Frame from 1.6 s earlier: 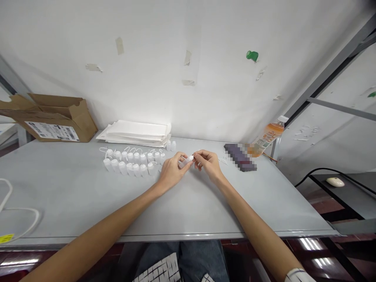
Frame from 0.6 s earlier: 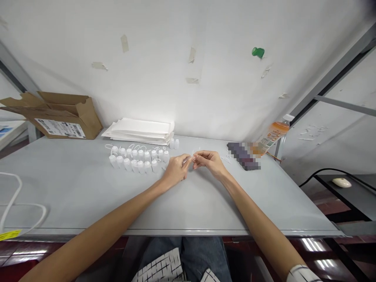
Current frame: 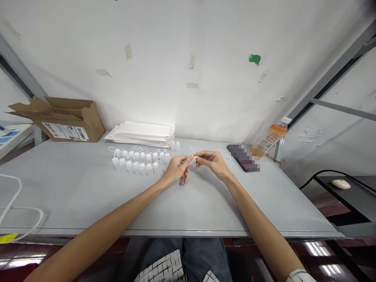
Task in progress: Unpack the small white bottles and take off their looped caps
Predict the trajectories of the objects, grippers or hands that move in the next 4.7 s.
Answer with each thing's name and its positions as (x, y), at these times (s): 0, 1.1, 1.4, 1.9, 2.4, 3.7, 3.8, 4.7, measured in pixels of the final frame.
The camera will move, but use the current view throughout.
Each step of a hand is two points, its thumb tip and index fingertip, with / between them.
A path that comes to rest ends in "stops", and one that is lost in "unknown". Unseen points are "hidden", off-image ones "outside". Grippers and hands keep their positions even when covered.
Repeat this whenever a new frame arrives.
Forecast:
left hand: (196, 156)/(192, 167) (195, 156)/(189, 168) (194, 156)/(194, 164) (197, 161)/(196, 157) (195, 157)/(193, 167) (195, 157)/(191, 170) (194, 156)/(190, 169) (193, 155)/(192, 157)
right hand: (196, 159)/(193, 157) (196, 158)/(197, 160) (197, 158)/(196, 156) (197, 156)/(197, 157) (198, 158)/(197, 156) (198, 155)/(197, 158) (198, 156)/(197, 156) (211, 158)/(208, 155)

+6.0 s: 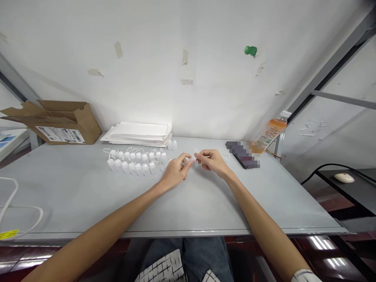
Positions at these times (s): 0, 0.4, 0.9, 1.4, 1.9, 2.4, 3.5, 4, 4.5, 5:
white looped cap: (196, 156) (196, 159) (195, 161) (193, 160) (196, 159) (198, 154) (226, 146) (221, 153) hidden hidden
right hand: (195, 154)/(199, 163) (194, 158)/(198, 164) (194, 159)/(194, 164) (194, 159)/(193, 163) (195, 156)/(196, 159) (199, 149)/(202, 154) (227, 146)/(225, 147) (226, 154)/(221, 151) (214, 145)/(212, 146) (194, 156)/(192, 158)

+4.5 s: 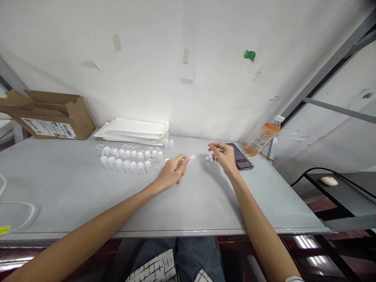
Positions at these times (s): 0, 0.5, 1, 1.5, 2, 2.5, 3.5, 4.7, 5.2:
small white bottle: (189, 159) (186, 158) (193, 158) (184, 151) (177, 144) stops
small white bottle: (167, 161) (167, 161) (167, 161) (167, 161) (167, 161) (167, 161) (167, 161) (182, 162) (181, 162)
white looped cap: (167, 159) (167, 159) (167, 159) (167, 159) (167, 159) (167, 159) (167, 159) (186, 160) (185, 159)
left hand: (190, 159)/(190, 164) (189, 158)/(189, 162) (190, 165)/(180, 177) (168, 138)/(166, 154) (146, 126)/(156, 140) (143, 124)/(154, 139) (146, 124)/(155, 140) (183, 163)/(184, 160) (184, 161)/(183, 162)
right hand: (211, 145)/(208, 146) (191, 155)/(188, 158) (196, 154)/(195, 155) (183, 152)/(183, 150) (176, 150)/(176, 140) (175, 150)/(177, 138) (160, 166)/(165, 160) (188, 159)/(188, 164) (190, 159)/(185, 161)

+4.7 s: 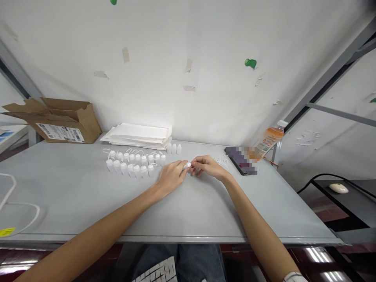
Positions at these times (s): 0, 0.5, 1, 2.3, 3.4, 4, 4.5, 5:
right hand: (190, 164)/(191, 169) (192, 164)/(188, 166) (192, 162)/(190, 166) (188, 158)/(190, 161) (189, 158)/(191, 164) (188, 161)/(192, 170) stops

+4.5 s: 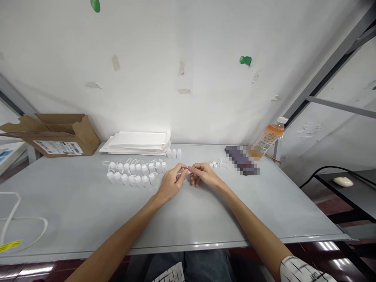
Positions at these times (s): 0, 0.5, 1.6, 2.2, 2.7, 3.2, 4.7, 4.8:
right hand: (186, 167)/(192, 176) (187, 169)/(193, 176) (187, 172)/(188, 172) (188, 172)/(187, 169) (189, 170)/(186, 162) (189, 172)/(187, 169) (213, 167)/(212, 167) (214, 170)/(212, 169)

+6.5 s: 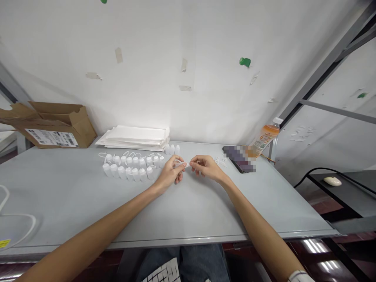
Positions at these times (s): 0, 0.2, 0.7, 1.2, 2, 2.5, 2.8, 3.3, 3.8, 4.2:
small white bottle: (182, 164) (183, 165) (186, 165) (187, 164) (186, 162) (188, 167) (189, 168) (188, 166) (189, 163) (186, 152)
white looped cap: (188, 164) (188, 164) (191, 165) (193, 163) (218, 148) (222, 157) (220, 157) hidden hidden hidden
left hand: (188, 164)/(183, 162) (188, 164)/(184, 162) (189, 162)/(185, 165) (190, 162)/(184, 165) (187, 160)/(182, 164) (191, 164)/(185, 168) (192, 165)/(186, 168) (187, 164)/(187, 165) (187, 162)/(184, 161) (174, 154)/(176, 156)
right hand: (190, 163)/(190, 167) (189, 164)/(189, 167) (193, 166)/(194, 169) (195, 162)/(196, 166) (220, 148)/(219, 151) (227, 157)/(224, 158) (223, 157)/(222, 157) (208, 152)/(206, 156) (192, 159)/(193, 159) (188, 153)/(186, 149)

